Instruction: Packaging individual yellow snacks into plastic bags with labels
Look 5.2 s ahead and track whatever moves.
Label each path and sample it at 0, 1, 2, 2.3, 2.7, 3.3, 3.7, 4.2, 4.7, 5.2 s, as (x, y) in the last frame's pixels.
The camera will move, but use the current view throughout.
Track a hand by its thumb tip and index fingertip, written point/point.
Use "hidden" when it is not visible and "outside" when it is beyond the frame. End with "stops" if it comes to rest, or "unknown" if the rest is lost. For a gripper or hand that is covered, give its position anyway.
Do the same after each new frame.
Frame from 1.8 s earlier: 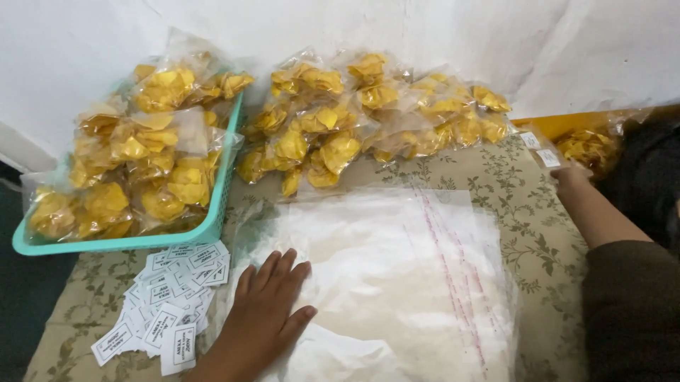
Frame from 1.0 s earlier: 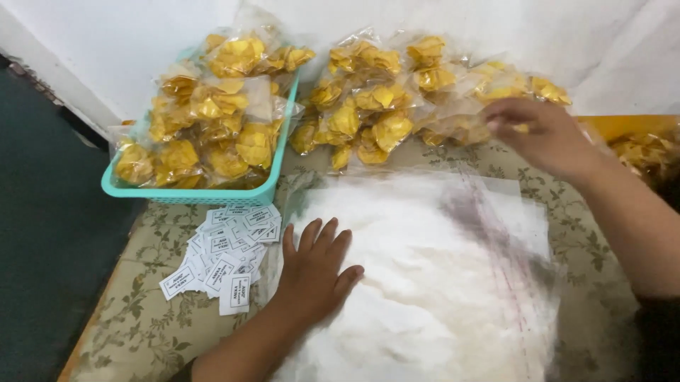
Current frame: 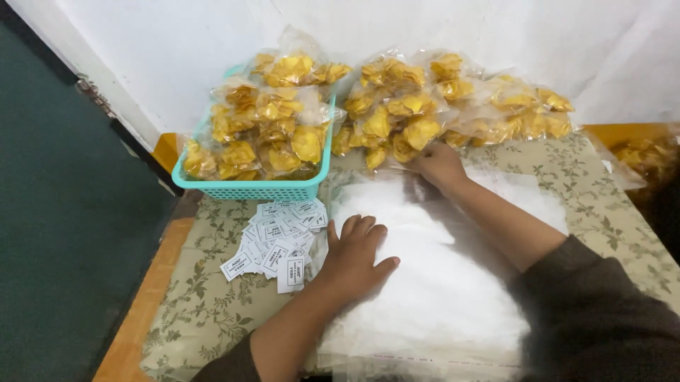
small clear bag of yellow chips: (405, 150) (383, 211) (414, 238) (403, 225) (407, 225) (446, 312) (443, 301) (427, 266) (376, 199) (374, 198)
white printed paper label: (291, 274) (291, 274) (291, 274) (291, 274) (291, 274) (289, 273) (288, 263) (317, 200) (517, 121) (466, 152)
left hand: (394, 256)/(385, 242) (368, 188)/(381, 191) (422, 243)/(443, 234) (414, 231)/(429, 213) (428, 237)/(416, 209) (454, 322)/(457, 287) (454, 308)/(453, 277) (438, 280)/(431, 246) (390, 208)/(371, 186) (383, 205)/(365, 184)
right hand: (407, 162)/(413, 169) (376, 246)/(376, 193) (482, 107)/(484, 88) (469, 145)/(461, 121) (514, 114)/(500, 123) (300, 281)/(291, 250) (295, 271)/(297, 248) (324, 207)/(332, 205) (537, 111)/(527, 114) (480, 143)/(460, 140)

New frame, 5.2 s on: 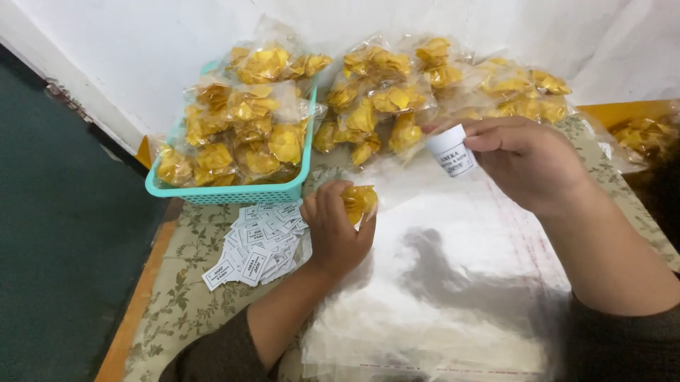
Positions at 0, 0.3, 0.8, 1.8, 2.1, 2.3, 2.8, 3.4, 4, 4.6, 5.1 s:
small clear bag of yellow chips: (359, 202) (361, 201) (364, 197) (379, 189) (379, 188) (377, 196) (374, 196) (366, 196) (365, 201) (372, 206) (372, 203)
white printed paper label: (452, 152) (455, 150) (415, 184) (419, 175) (419, 164) (408, 178) (400, 188) (393, 189) (391, 197) (393, 195) (384, 194)
left hand: (369, 209)/(349, 187) (371, 211)/(348, 186) (378, 218)/(349, 181) (376, 207)/(366, 196) (374, 206)/(367, 198) (373, 205)/(368, 196) (373, 203)/(370, 198) (371, 202)/(362, 197) (372, 204)/(365, 202) (357, 200)/(368, 194) (356, 197)/(366, 193)
right hand: (466, 142)/(445, 139) (469, 129)/(459, 129) (422, 199)/(413, 187) (438, 160)/(438, 164) (418, 169)/(426, 156) (414, 170)/(413, 167) (397, 186)/(386, 175) (395, 188)/(385, 177) (396, 196)/(379, 180) (385, 192)/(404, 175) (392, 185)/(401, 180)

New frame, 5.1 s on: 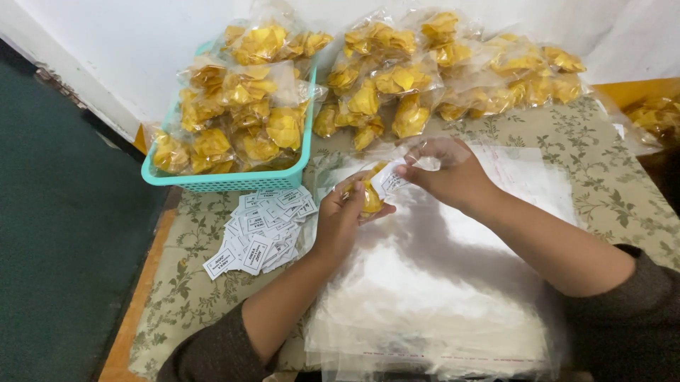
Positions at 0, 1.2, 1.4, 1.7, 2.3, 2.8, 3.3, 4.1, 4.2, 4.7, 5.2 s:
small clear bag of yellow chips: (375, 189) (422, 181) (403, 213) (379, 202) (402, 206) (454, 156) (511, 126) (606, 103) (604, 161) (538, 231) (463, 286)
white printed paper label: (389, 179) (419, 186) (404, 218) (381, 208) (409, 202) (469, 155) (527, 129) hidden hidden hidden (471, 288)
large clear plastic bag: hidden hidden hidden hidden hidden hidden (452, 251) (426, 186) (420, 187) (435, 254) (406, 257)
left hand: (359, 183)/(369, 178) (344, 175)/(347, 150) (376, 190)/(374, 174) (362, 181)/(367, 182) (385, 201)/(374, 170) (408, 220)/(406, 198) (421, 245)/(418, 243) (376, 188)/(376, 185) (376, 190)/(377, 187) (405, 250)/(408, 240) (418, 242)/(412, 242)
right hand: (397, 170)/(406, 165) (429, 134)/(426, 142) (410, 159)/(411, 168) (422, 137)/(430, 110) (414, 164)/(403, 159) (477, 145)/(461, 138) (542, 122)/(542, 129) (612, 96)/(584, 89) (622, 138)/(591, 128) (541, 198)/(531, 202) (468, 274)/(458, 277)

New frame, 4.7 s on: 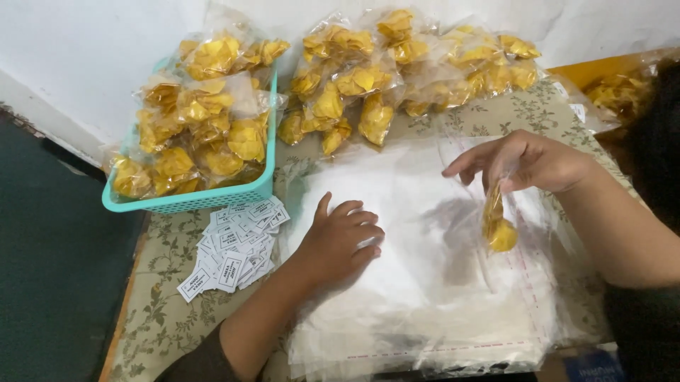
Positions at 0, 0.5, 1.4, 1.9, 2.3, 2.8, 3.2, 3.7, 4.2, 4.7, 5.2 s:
small clear bag of yellow chips: (498, 218) (431, 280) (399, 279) (407, 216) (388, 209) (365, 235) (346, 258) (395, 174) (419, 142) (401, 164) (384, 200)
white printed paper label: hidden (438, 281) (411, 275) hidden hidden hidden (362, 264) (410, 187) (434, 155) (413, 172) (403, 205)
large clear plastic bag: (409, 249) (377, 256) (382, 271) (376, 255) (343, 250) (344, 261) (355, 270) (421, 191) (429, 180) (466, 223) (446, 226)
left hand: (379, 249)/(382, 238) (389, 240)/(384, 240) (385, 230)/(379, 216) (359, 219)/(362, 214) (419, 262)/(420, 260) (420, 266)/(422, 266) (458, 321)/(457, 329) (428, 321)/(401, 286) (309, 204)/(333, 172) (404, 253)/(403, 213) (243, 172)/(291, 149)
right hand: (498, 186)/(489, 191) (434, 267)/(426, 272) (409, 255)/(398, 255) (429, 212)/(420, 210) (427, 245)/(421, 216) (420, 270)/(418, 282) (391, 257)/(373, 227) (427, 199)/(395, 182) (450, 188)/(425, 167) (431, 182)/(407, 182) (436, 184)/(416, 195)

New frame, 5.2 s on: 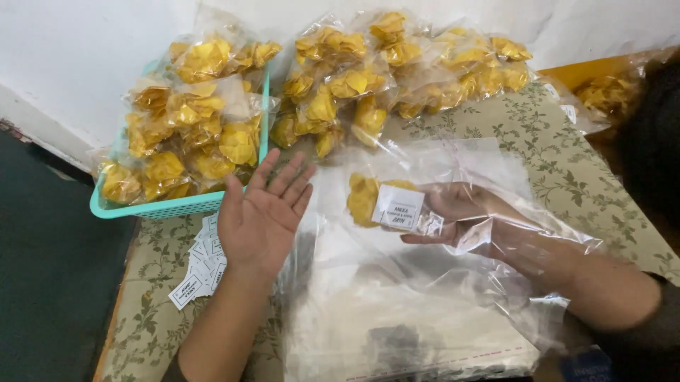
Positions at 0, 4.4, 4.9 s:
small clear bag of yellow chips: (378, 203) (356, 219) (357, 217)
white printed paper label: (397, 208) (365, 219) (365, 217)
large clear plastic bag: (441, 228) (416, 266) (404, 262)
left hand: (234, 176)/(283, 151) (352, 217)/(314, 199) (353, 216)/(315, 194)

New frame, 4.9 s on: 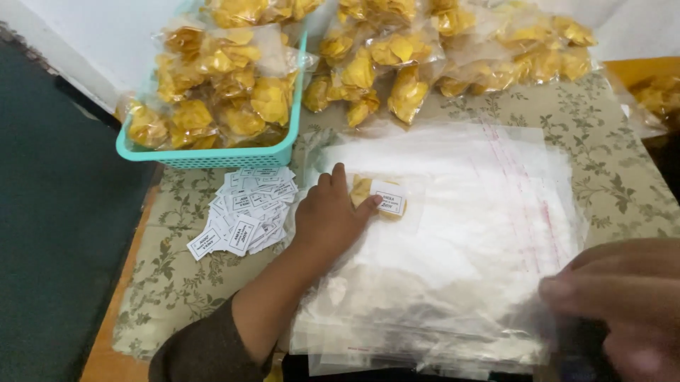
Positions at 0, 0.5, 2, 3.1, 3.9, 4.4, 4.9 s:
small clear bag of yellow chips: (379, 197) (368, 201) (361, 197) (361, 197) (361, 197) (361, 197) hidden
small clear bag of yellow chips: (408, 95) (408, 95) (442, 99) (391, 209) (383, 211) (394, 218) (385, 199)
left hand: (377, 195)/(339, 168) (376, 194)/(340, 165) (405, 218)/(388, 170) (391, 210)/(371, 153) (384, 209)/(392, 196) (403, 225)/(410, 213) (389, 185)/(392, 195)

